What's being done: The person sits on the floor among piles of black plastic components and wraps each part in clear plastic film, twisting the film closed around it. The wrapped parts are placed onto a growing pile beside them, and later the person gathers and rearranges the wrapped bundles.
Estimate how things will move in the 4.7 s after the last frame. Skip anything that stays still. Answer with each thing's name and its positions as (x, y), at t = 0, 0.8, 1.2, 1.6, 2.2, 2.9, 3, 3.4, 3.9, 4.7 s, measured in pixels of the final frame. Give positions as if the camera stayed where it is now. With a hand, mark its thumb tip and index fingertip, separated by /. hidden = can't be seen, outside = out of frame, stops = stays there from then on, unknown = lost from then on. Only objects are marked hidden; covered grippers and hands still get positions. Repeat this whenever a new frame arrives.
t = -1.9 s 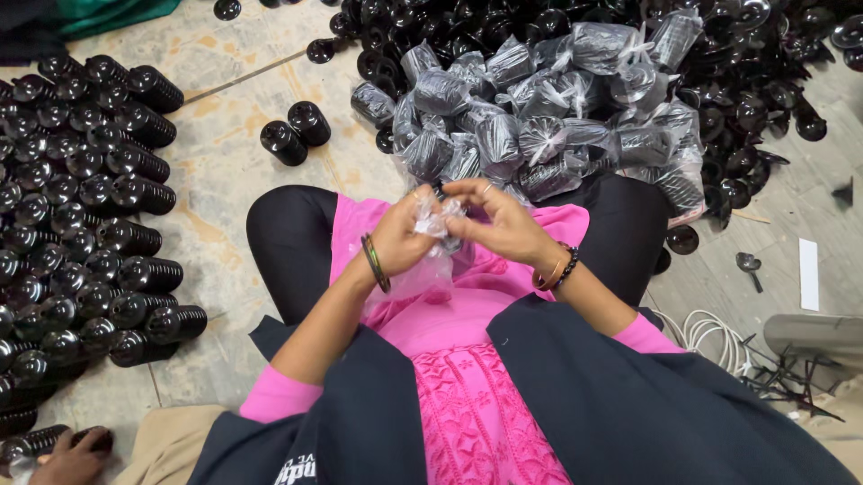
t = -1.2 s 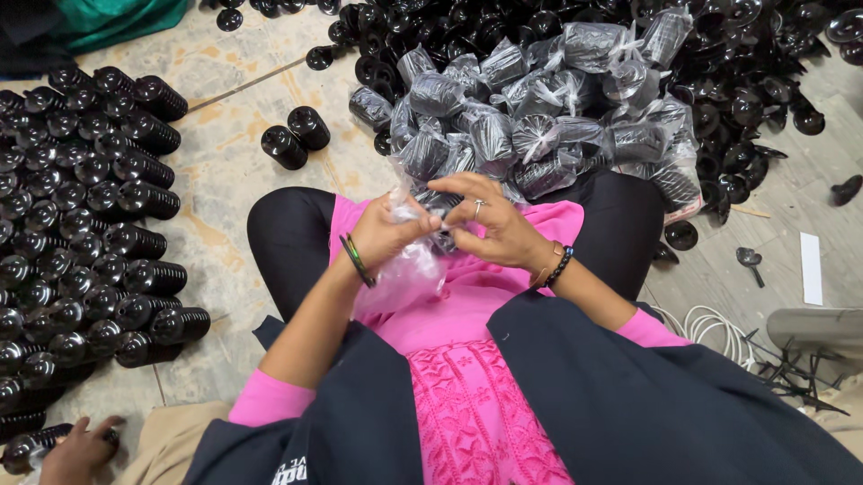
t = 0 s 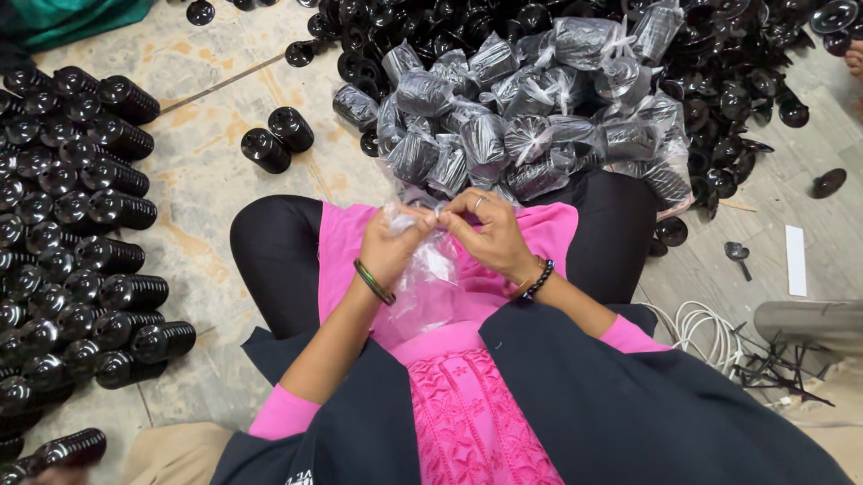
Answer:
bunch of clear plastic bags: (421, 273) (415, 281) (399, 285) (405, 281) (410, 278) (391, 271) (408, 261) (420, 268) (421, 279) (417, 279)
stack of black plastic discs: (440, 237) (439, 227) (428, 231) (431, 230) (434, 235) (463, 191) (462, 186) (450, 219) (442, 241) (440, 236)
left hand: (431, 218)/(428, 218) (434, 231)/(428, 226) (420, 247)/(417, 241) (420, 235)/(418, 234) (430, 237)/(426, 232) (395, 218)/(386, 218) (413, 210)/(405, 210) (427, 223)/(430, 216) (433, 249)/(431, 230) (433, 247)/(431, 221)
right hand: (445, 219)/(448, 217) (449, 221)/(442, 215) (433, 242)/(428, 234) (433, 243)/(434, 235) (438, 232)/(439, 226) (481, 191)/(486, 194) (482, 185)/(488, 188) (468, 212)/(465, 216) (453, 231)/(449, 234) (445, 226)/(447, 228)

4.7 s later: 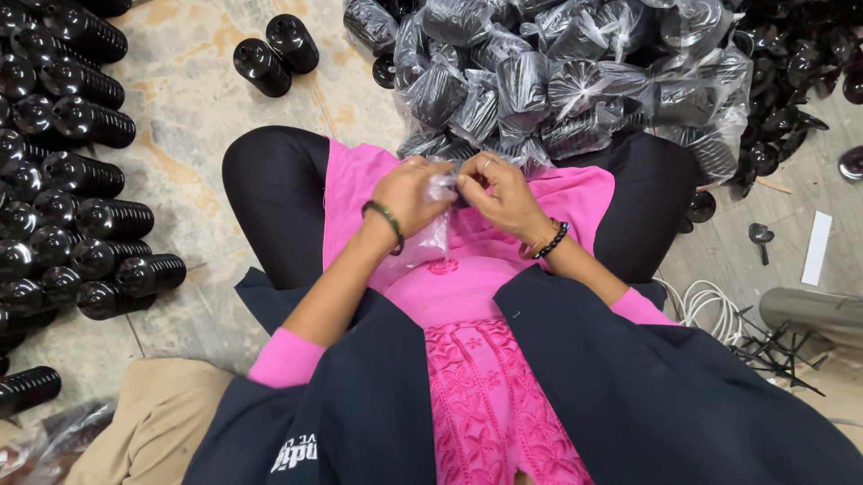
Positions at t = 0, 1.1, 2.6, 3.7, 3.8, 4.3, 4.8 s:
bunch of clear plastic bags: (426, 233) (416, 243) (421, 253) (438, 248) (434, 247) (424, 248) (396, 227)
stack of black plastic discs: (456, 189) (454, 191) (455, 211) (467, 215) (467, 212) (464, 206) (571, 125)
left hand: (446, 200)/(447, 171) (446, 181)/(443, 180) (440, 199)/(438, 191) (453, 201)/(461, 191) (456, 199)/(456, 189) (447, 188)/(457, 186) (396, 158)/(407, 162)
right hand: (463, 180)/(465, 181) (462, 199)/(468, 193) (461, 202)/(465, 197) (472, 200)/(474, 198) (471, 199)/(474, 198) (466, 198)/(465, 188) (638, 79)/(633, 79)

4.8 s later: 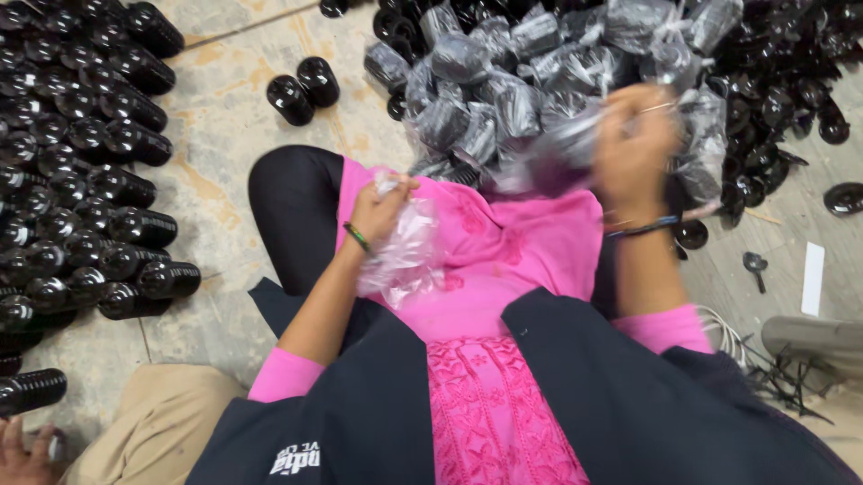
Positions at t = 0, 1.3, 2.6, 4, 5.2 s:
bunch of clear plastic bags: (402, 247) (351, 190) (304, 248) (327, 171) (341, 262)
stack of black plastic discs: (564, 151) (626, 88) stops
stack of black plastic discs: (318, 81) (318, 81) (318, 81) (359, 93) (452, 202)
left hand: (404, 183)/(414, 187) (323, 127)/(337, 121) (332, 200)/(338, 206) (347, 95)/(350, 93) (410, 209)/(402, 213)
right hand: (621, 110)/(616, 109) (363, 160)/(353, 134) (397, 195)/(398, 200) (380, 130)/(382, 119) (491, 208)/(491, 203)

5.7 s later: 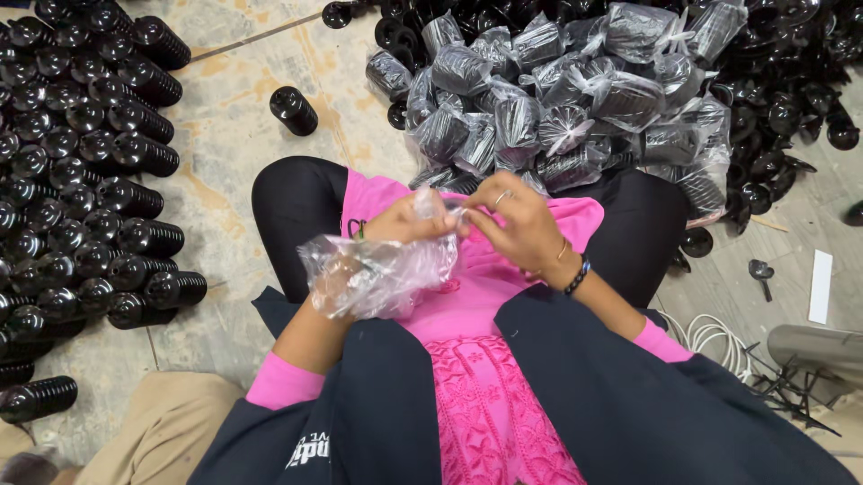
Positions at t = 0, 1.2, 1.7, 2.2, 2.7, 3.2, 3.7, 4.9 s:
bunch of clear plastic bags: (378, 269) (396, 273) (401, 280) (404, 289) (412, 279) (402, 285) (393, 286) (321, 239)
stack of black plastic discs: (452, 222) (454, 233) (458, 218) (442, 219) (453, 223) (435, 224) (448, 230) (588, 82)
left hand: (453, 219)/(444, 225) (433, 243)/(444, 224) (440, 218)/(438, 218) (415, 212)/(407, 213) (446, 226)/(440, 221) (431, 232)/(425, 231) (431, 239)/(439, 225) (307, 170)/(310, 173)
right hand: (474, 218)/(472, 208) (459, 225)/(460, 226) (457, 222)/(456, 202) (469, 208)/(476, 208) (461, 211)/(457, 205) (445, 232)/(449, 227) (452, 226)/(454, 222) (616, 55)/(623, 51)

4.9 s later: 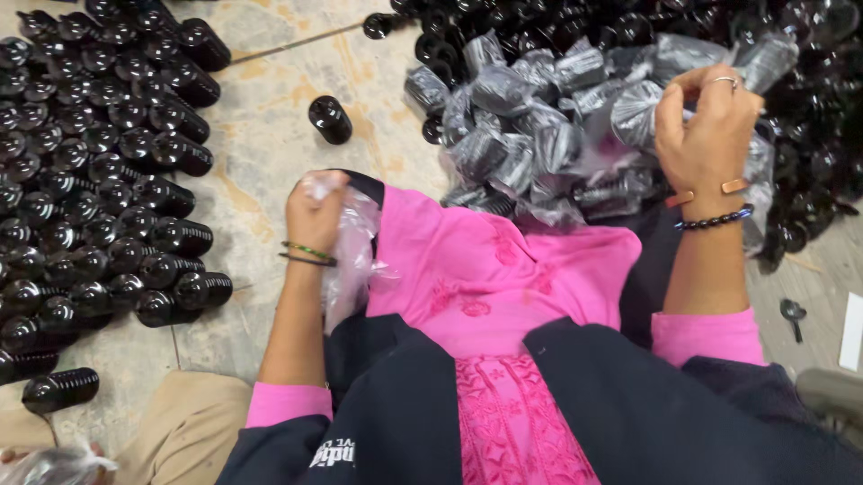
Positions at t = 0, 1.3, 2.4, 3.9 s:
bunch of clear plastic bags: (351, 249) (341, 220) (346, 313) (366, 205)
stack of black plastic discs: (636, 115) (547, 83) stops
stack of black plastic discs: (329, 120) (329, 120) (329, 120) (377, 155)
left hand: (342, 181)/(344, 183) (355, 157)/(349, 152) (365, 246)/(363, 270) (382, 151)/(395, 153)
right hand: (668, 90)/(676, 86) (386, 157)/(379, 153) (435, 234)/(432, 242) (428, 121)/(430, 135)

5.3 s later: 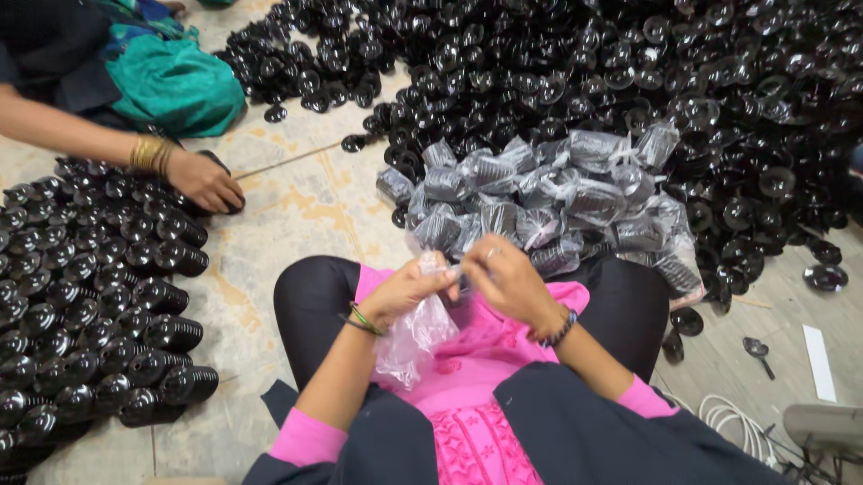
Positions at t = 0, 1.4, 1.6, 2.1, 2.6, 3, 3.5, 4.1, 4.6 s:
bunch of clear plastic bags: (411, 337) (423, 345) (413, 340) (406, 341) (424, 351) (419, 358) (419, 362) (411, 357) (419, 351)
stack of black plastic discs: (452, 286) (453, 292) (455, 285) (440, 278) (464, 301) (459, 302) (460, 311) (452, 304) (454, 305)
left hand: (453, 276)/(453, 283) (447, 287)/(438, 286) (440, 281)/(434, 280) (422, 271)/(415, 283) (460, 291)/(447, 290) (445, 293)/(433, 295) (455, 305)/(445, 302) (441, 298)/(432, 299) (443, 298)/(432, 298)
right hand: (469, 270)/(472, 267) (460, 288)/(457, 279) (453, 284)/(453, 269) (465, 272)/(474, 272) (463, 276)/(463, 277) (454, 295)/(455, 290) (456, 290)/(450, 281) (449, 308)/(454, 303) (454, 298)/(455, 293)

